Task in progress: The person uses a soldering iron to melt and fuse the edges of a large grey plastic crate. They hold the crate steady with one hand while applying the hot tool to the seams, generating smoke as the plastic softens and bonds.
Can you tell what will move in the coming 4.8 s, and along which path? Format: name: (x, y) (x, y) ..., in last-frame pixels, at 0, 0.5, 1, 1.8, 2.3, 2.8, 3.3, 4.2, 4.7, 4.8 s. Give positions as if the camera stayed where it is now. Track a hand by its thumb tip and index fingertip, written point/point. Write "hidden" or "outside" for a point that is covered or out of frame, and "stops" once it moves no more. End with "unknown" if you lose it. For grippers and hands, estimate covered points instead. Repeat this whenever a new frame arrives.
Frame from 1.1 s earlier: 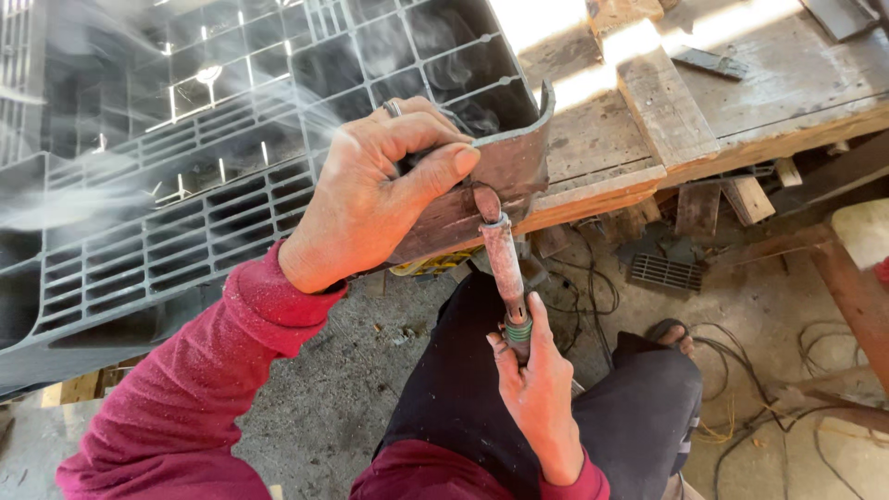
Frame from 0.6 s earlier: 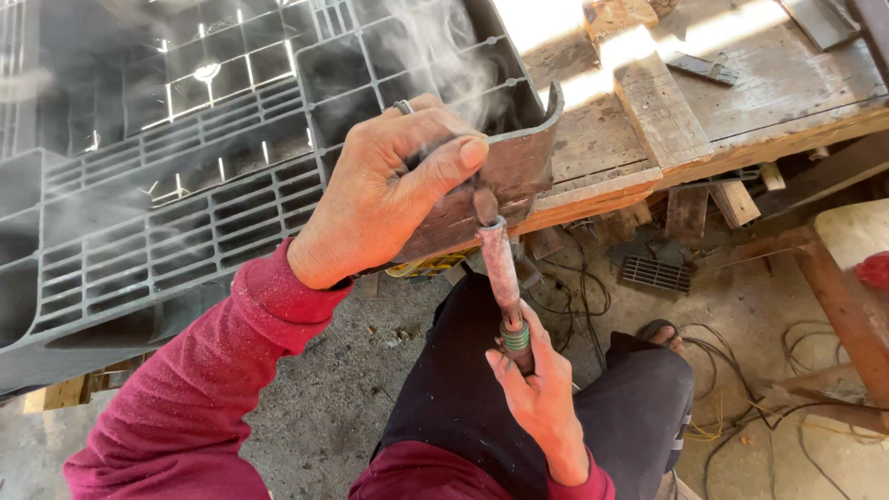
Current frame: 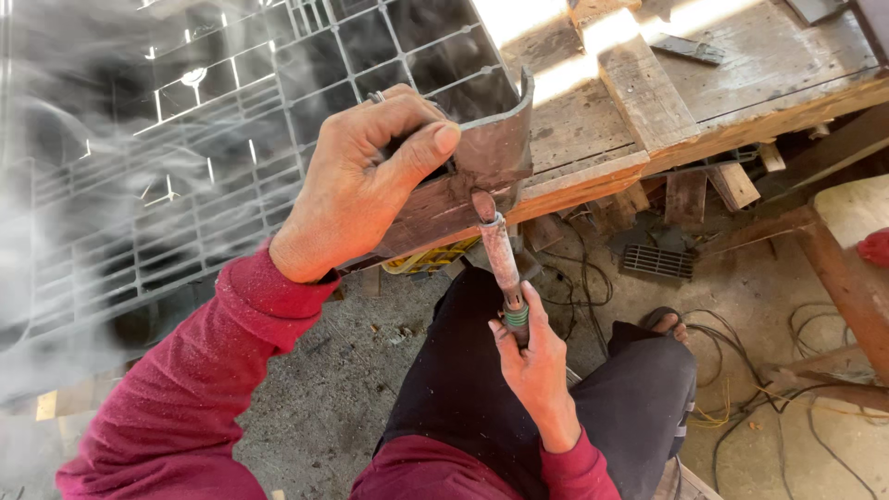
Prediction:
soldering iron with green grip: (507, 278) (505, 279) (496, 285) (498, 285) (499, 287) (502, 292) (518, 284) (504, 292) stops
left hand: (453, 135)/(449, 149) (458, 141)/(457, 152) (455, 131)/(450, 142) (466, 142)/(461, 154) (463, 141)/(462, 151) (467, 144)/(465, 154) (466, 146)/(465, 156) (467, 152)/(462, 164) stops
right hand: (497, 326)/(526, 284) (492, 336)/(524, 293) (494, 345)/(518, 298) (490, 341)/(521, 296) (492, 344)/(520, 299) (496, 340)/(526, 298) (504, 335)/(537, 295) (497, 353)/(527, 305) (489, 357)/(518, 311) (491, 359)/(519, 312)

